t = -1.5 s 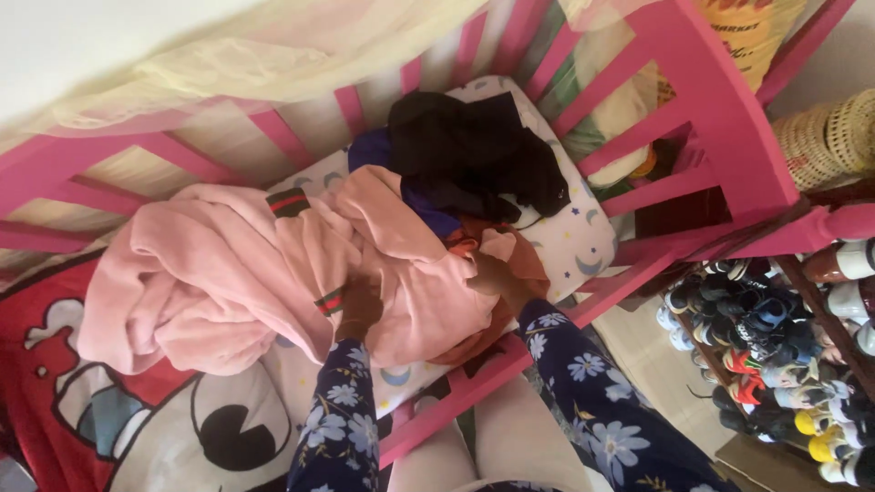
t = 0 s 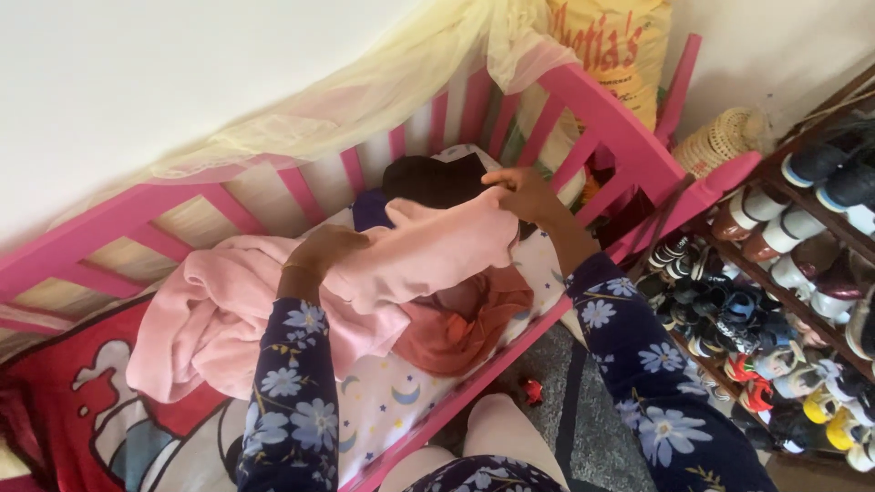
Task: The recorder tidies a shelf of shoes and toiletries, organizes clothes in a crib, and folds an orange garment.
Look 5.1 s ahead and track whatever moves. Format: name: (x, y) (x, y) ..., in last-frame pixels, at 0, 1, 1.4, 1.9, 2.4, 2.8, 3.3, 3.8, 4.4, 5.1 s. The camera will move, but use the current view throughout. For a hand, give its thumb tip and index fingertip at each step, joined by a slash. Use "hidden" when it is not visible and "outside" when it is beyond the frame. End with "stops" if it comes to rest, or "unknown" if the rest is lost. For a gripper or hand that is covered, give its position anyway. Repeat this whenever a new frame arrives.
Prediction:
pink garment with red-green striped cuffs: (417, 253) (405, 233) (465, 208) (621, 230) (813, 293) outside (871, 355) outside outside (787, 302)
left hand: (357, 243)/(361, 241) (353, 126)/(351, 120) (439, 120)/(440, 113) (633, 150)/(620, 141) outside/(850, 206) outside outside outside outside (858, 249)/(842, 239)
right hand: (495, 199)/(488, 178) (438, 121)/(434, 115) (454, 128)/(462, 92) (724, 193)/(705, 179) outside outside outside outside outside (843, 325)/(810, 282)

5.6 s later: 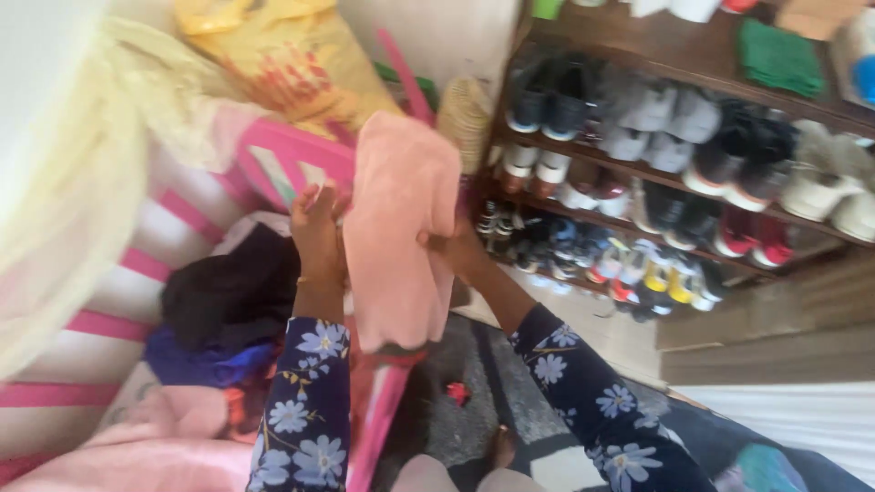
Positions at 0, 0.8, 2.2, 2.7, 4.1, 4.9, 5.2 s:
pink garment with red-green striped cuffs: (399, 232) (401, 189) (401, 175) stops
maroon bra: hidden hidden (308, 386) (243, 309) (240, 255) (199, 266) (168, 270)
left hand: (331, 204)/(330, 199) (373, 199)/(367, 162) (311, 407)/(293, 379) (254, 312)/(249, 311) (266, 281)/(268, 252) (246, 262)/(225, 291) (239, 260)/(159, 240)
right hand: (421, 235)/(423, 223) (373, 161)/(375, 137) (330, 337)/(330, 330) (303, 294)/(301, 286) (279, 238)/(274, 205) (280, 220)/(262, 208) (267, 226)/(248, 211)

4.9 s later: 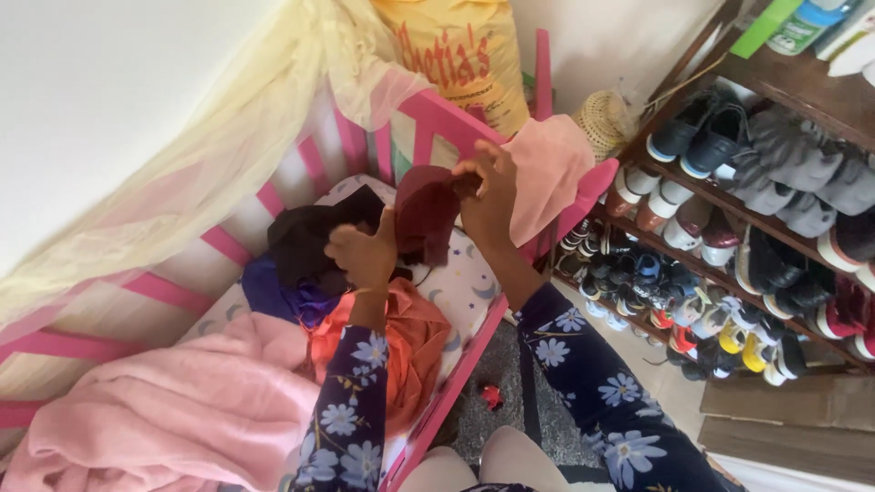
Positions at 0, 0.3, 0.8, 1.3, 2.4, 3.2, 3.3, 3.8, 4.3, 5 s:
maroon bra: (427, 212) (416, 205) (417, 215) (400, 215) (380, 167) (350, 212) (346, 210) (327, 237) (352, 240) (369, 229)
left hand: (396, 215)/(361, 235) (421, 214)/(359, 175) (386, 202)/(381, 183) (367, 221)/(362, 188) (362, 216)/(321, 199) (312, 206)/(331, 203) (309, 213)/(311, 222) (299, 282)/(292, 296) (340, 315)/(341, 316) (318, 298)/(316, 302)
right hand: (464, 187)/(459, 172) (449, 189)/(443, 170) (409, 217)/(409, 185) (411, 245)/(412, 226) (387, 183)/(384, 166) (366, 206)/(353, 201) (362, 210)/(350, 206) (339, 227)/(339, 236) (359, 232)/(367, 244) (378, 226)/(372, 231)

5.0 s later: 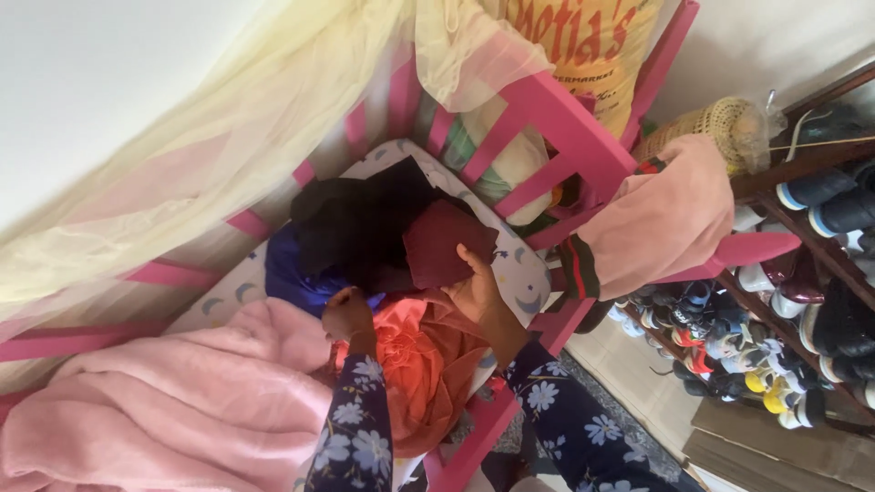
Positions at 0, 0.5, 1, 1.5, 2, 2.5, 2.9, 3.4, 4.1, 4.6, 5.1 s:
maroon bra: (447, 243) (507, 242) (599, 259) (548, 274) (493, 268) (510, 276) (510, 300) (500, 277) stops
blue garment: (304, 273) (380, 254) (463, 255) (347, 271) (325, 275) (298, 277) stops
orange fringed scarf: (421, 362) (421, 362) (421, 362) (421, 362) (421, 362) (410, 346) (392, 344) (395, 346) (577, 306) (796, 478) outside
left hand: (355, 288)/(351, 291) (404, 233)/(385, 242) (451, 234)/(422, 224) (306, 266)/(266, 272) (367, 261)/(316, 232) (434, 362)/(428, 345) (431, 398)/(424, 380) (398, 299)/(404, 293) (540, 282)/(587, 214) (823, 434)/(829, 374) outside
right hand: (463, 247)/(446, 243) (507, 246)/(497, 227) (583, 256)/(569, 234) (546, 260)/(529, 244) (503, 259)/(496, 254) (518, 270)/(507, 255) (512, 289)/(509, 287) (457, 318)/(456, 297) (535, 383)/(525, 334) outside/(763, 452) outside

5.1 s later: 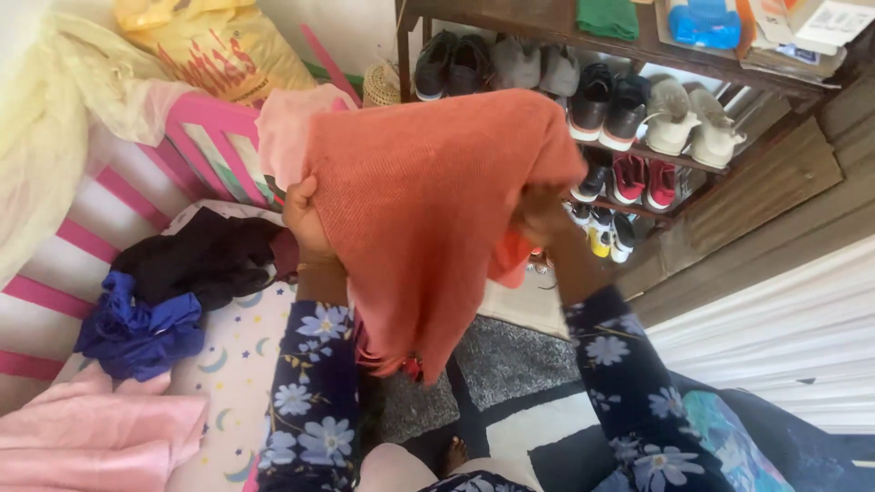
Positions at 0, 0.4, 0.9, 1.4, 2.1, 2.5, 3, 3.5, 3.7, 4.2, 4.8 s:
orange fringed scarf: (431, 212) (430, 239) (448, 250) (460, 263) (445, 268) (419, 275) (386, 294) (376, 336) (391, 334) (467, 375) outside
left hand: (306, 176)/(335, 137) (318, 206)/(342, 181) (373, 186)/(380, 170) (363, 187)/(367, 172) (385, 213)/(394, 208) (359, 230)/(369, 210) (359, 260)/(356, 250) (359, 268)/(345, 262) (357, 290)/(347, 283) (341, 361)/(347, 333) outside
right hand: (498, 207)/(488, 177) (513, 159)/(497, 147) (531, 164)/(524, 159) (554, 166)/(555, 137) (509, 192)/(476, 200) (406, 234)/(397, 209) (341, 240)/(326, 228) (488, 297)/(459, 298) (430, 286)/(421, 272) (404, 228)/(369, 264) (318, 290)/(324, 281)

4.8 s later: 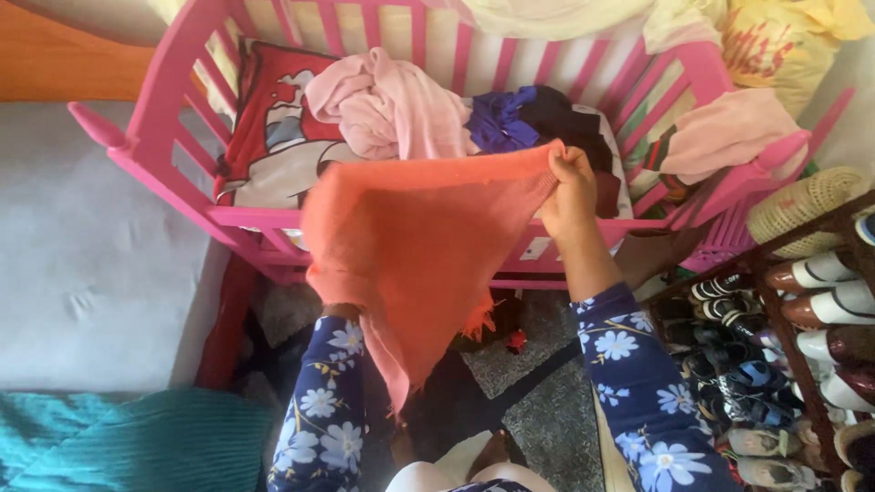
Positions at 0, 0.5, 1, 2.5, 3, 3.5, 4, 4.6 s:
orange fringed scarf: (417, 246) (353, 252) (310, 261) (313, 354) (293, 460) outside outside outside
left hand: (352, 203)/(387, 207) (280, 245)/(299, 244) (245, 266)/(248, 260) outside outside outside outside outside
right hand: (554, 152)/(562, 155) (480, 175)/(483, 159) (406, 202)/(397, 191) (300, 144)/(294, 137) (265, 210)/(261, 195) (278, 263)/(263, 250) (257, 215)/(278, 212) (239, 274)/(233, 270)

